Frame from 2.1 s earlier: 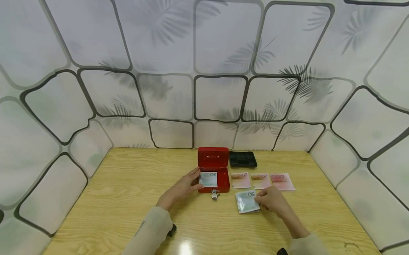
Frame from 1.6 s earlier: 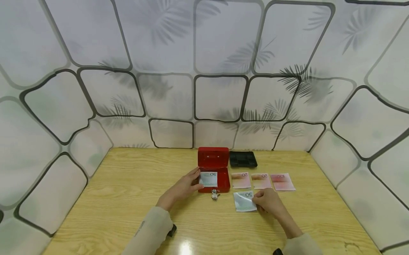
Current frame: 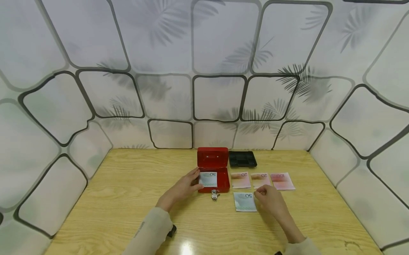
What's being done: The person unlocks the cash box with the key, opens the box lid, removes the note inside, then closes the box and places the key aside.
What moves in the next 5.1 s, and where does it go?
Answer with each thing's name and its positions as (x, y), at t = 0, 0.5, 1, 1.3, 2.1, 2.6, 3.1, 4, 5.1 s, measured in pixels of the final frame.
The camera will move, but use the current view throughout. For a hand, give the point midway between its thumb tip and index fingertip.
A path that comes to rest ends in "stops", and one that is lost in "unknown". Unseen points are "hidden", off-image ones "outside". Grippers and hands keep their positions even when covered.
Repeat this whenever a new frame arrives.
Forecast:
green 50 banknote: (208, 179) (208, 179) (208, 179) (208, 179) (208, 179) (208, 178) (206, 177) (211, 172) (250, 166)
right hand: (255, 193) (240, 182) (226, 176) (220, 177) (215, 184) (214, 177) (210, 176) (217, 171) (258, 166)

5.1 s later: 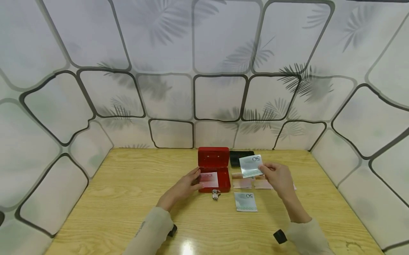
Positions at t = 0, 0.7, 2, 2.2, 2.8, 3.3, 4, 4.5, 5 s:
green 50 banknote: (251, 166) (282, 184) (268, 201) (268, 201) (268, 202) (268, 202) stops
right hand: (259, 166) (290, 185) (275, 201) (275, 202) (276, 202) (277, 201) (264, 182) (236, 174) (220, 176)

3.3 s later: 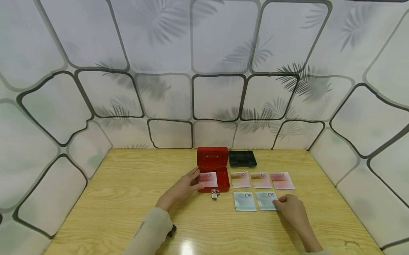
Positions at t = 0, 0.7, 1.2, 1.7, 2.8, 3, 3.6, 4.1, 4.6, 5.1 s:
pink 100 banknote: (208, 180) (208, 180) (208, 180) (208, 180) (207, 178) (206, 177) (206, 176) (211, 171) (215, 167) (220, 163)
right hand: (276, 201) (263, 181) (235, 174) (219, 176) (214, 177) (211, 177) (211, 178) (216, 173) (221, 168) (227, 165)

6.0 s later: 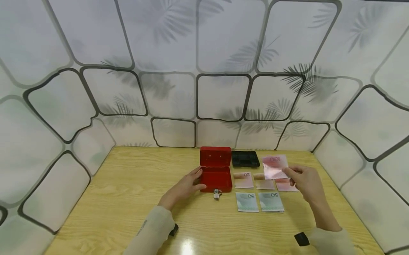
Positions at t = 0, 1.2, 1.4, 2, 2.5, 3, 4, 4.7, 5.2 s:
pink 100 banknote: (275, 167) (304, 198) (299, 201) (297, 204) (296, 206) (296, 205) (301, 202) stops
right hand: (282, 170) (313, 198) (308, 202) (304, 208) (302, 207) (303, 206) (293, 178) (271, 158) (263, 156)

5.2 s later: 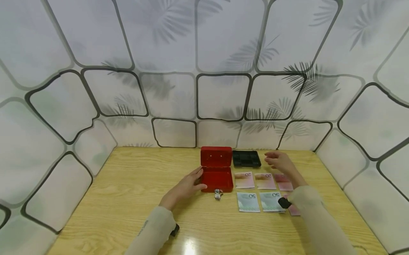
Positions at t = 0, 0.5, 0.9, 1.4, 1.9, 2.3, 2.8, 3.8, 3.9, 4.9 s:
black coin tray: (247, 159) (247, 159) (246, 159) (246, 159) (247, 158) (249, 155) (252, 156) (239, 173) (237, 173) (219, 175)
right hand: (264, 156) (257, 157) (255, 158) (253, 160) (254, 160) (257, 157) (261, 158) (249, 174) (246, 174) (228, 175)

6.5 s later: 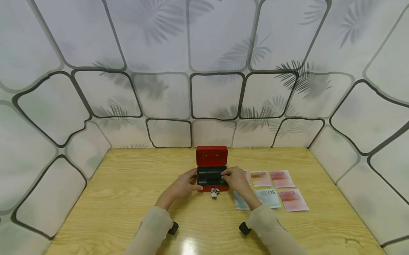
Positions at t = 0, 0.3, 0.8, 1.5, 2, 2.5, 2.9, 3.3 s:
left hand: (202, 177) (203, 177) (201, 175) (203, 176) (203, 175) (193, 157) (196, 150) (197, 150)
right hand: (221, 176) (221, 176) (221, 176) (221, 176) (220, 176) (228, 155) (227, 147) (225, 148)

